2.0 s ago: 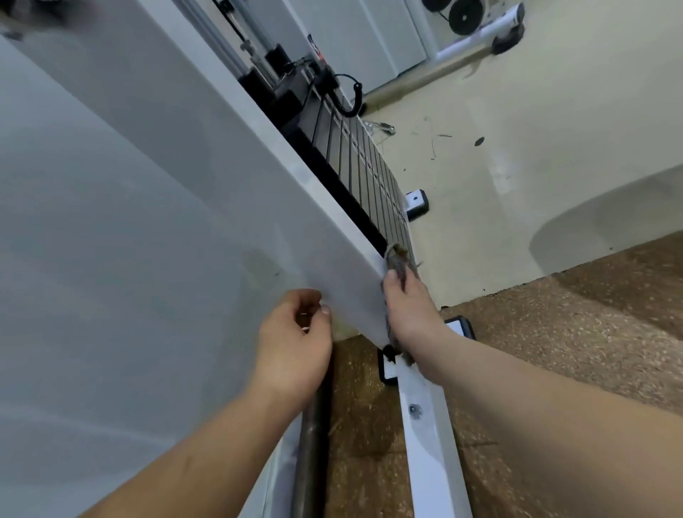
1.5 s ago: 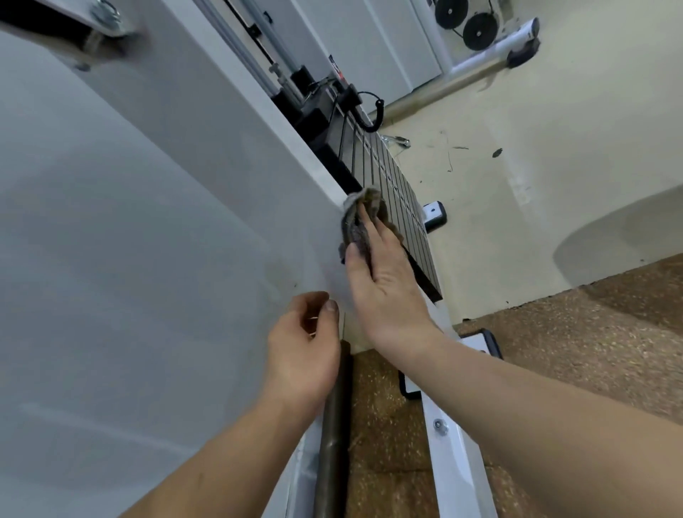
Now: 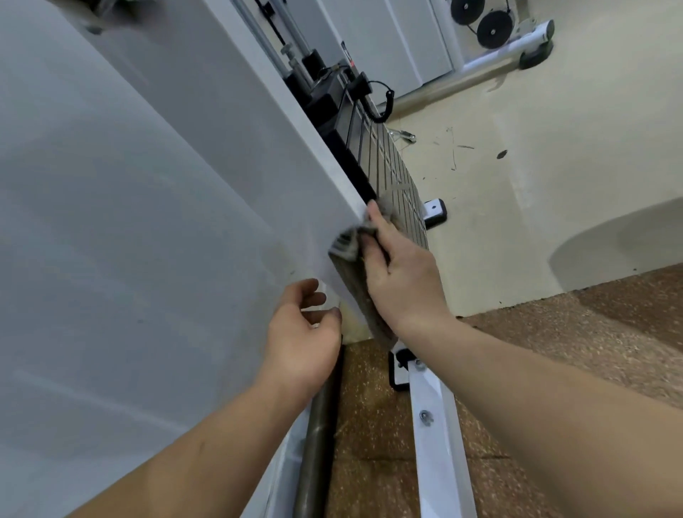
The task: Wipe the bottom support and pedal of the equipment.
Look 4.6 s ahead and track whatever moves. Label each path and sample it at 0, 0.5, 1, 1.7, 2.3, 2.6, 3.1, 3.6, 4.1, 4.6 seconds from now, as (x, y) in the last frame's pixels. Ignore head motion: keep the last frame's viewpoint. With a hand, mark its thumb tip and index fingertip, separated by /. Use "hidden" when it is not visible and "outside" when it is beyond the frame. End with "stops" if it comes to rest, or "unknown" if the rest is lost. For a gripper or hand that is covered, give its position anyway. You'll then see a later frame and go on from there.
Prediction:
gray striped rag: (356, 267) (422, 419) (388, 509) outside outside outside hidden hidden hidden hidden
left hand: (332, 303)/(318, 276) (440, 412)/(395, 343) (387, 483)/(367, 433) outside outside outside unknown
right hand: (367, 238)/(368, 202) (407, 351)/(398, 371) (405, 401)/(427, 434) (379, 502)/outside (203, 494)/outside outside/(57, 500) unknown

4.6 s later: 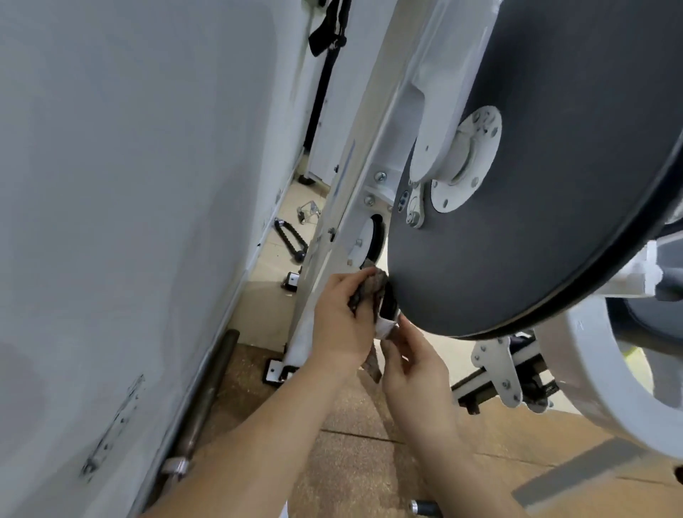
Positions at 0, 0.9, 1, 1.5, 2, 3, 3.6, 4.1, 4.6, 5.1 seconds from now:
gray striped rag: (369, 297) (372, 142) (383, 81) (467, 19) outside outside (436, 19) outside outside outside
left hand: (363, 294)/(373, 270) (363, 191)/(381, 156) (359, 141)/(372, 121) (455, 12)/(445, 9) outside outside (430, 27)/(432, 12) outside (440, 1)/outside (440, 3)/outside
right hand: (389, 340)/(380, 322) outside outside outside outside/(481, 1) outside outside/(455, 6) outside outside outside/(444, 4)

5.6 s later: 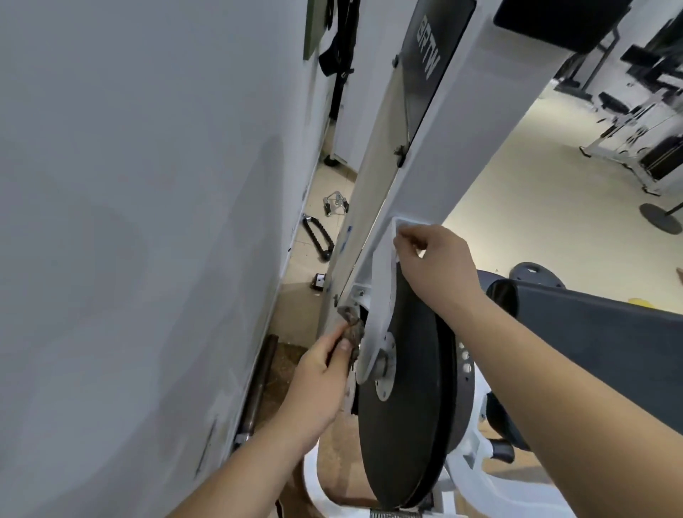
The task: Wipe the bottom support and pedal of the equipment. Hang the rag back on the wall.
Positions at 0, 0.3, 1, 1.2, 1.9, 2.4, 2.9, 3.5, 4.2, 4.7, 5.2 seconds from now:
gray striped rag: (352, 331) (351, 411) outside outside outside outside outside outside (637, 213) (540, 159) (455, 102)
left hand: (347, 338)/(354, 319) (362, 393)/(359, 369) outside outside outside outside outside outside (631, 207)/(626, 207) (535, 157)/(534, 160) (457, 88)/(454, 90)
right hand: (404, 239)/(397, 251) (434, 337)/(427, 329) outside outside outside outside outside outside (632, 192)/(634, 198) (539, 151)/(537, 153) (451, 104)/(437, 93)

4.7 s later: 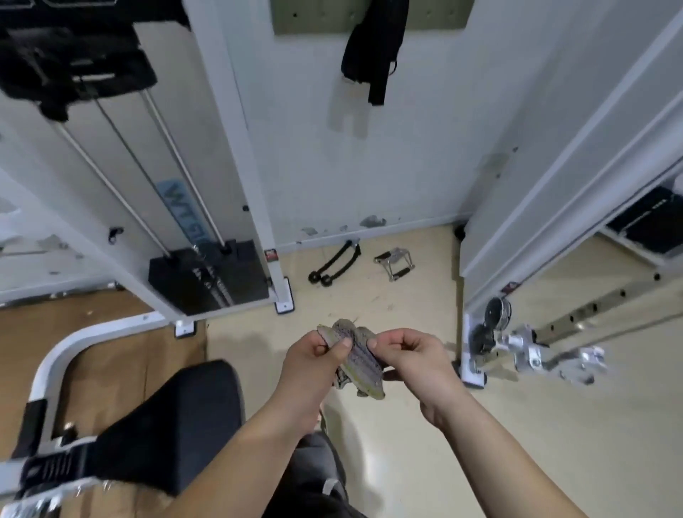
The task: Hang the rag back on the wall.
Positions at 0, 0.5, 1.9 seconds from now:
gray striped rag: (356, 358) (358, 159) outside
left hand: (347, 341)/(347, 346) (368, 137)/(366, 140) outside
right hand: (369, 344)/(373, 350) (372, 165)/(365, 138) outside

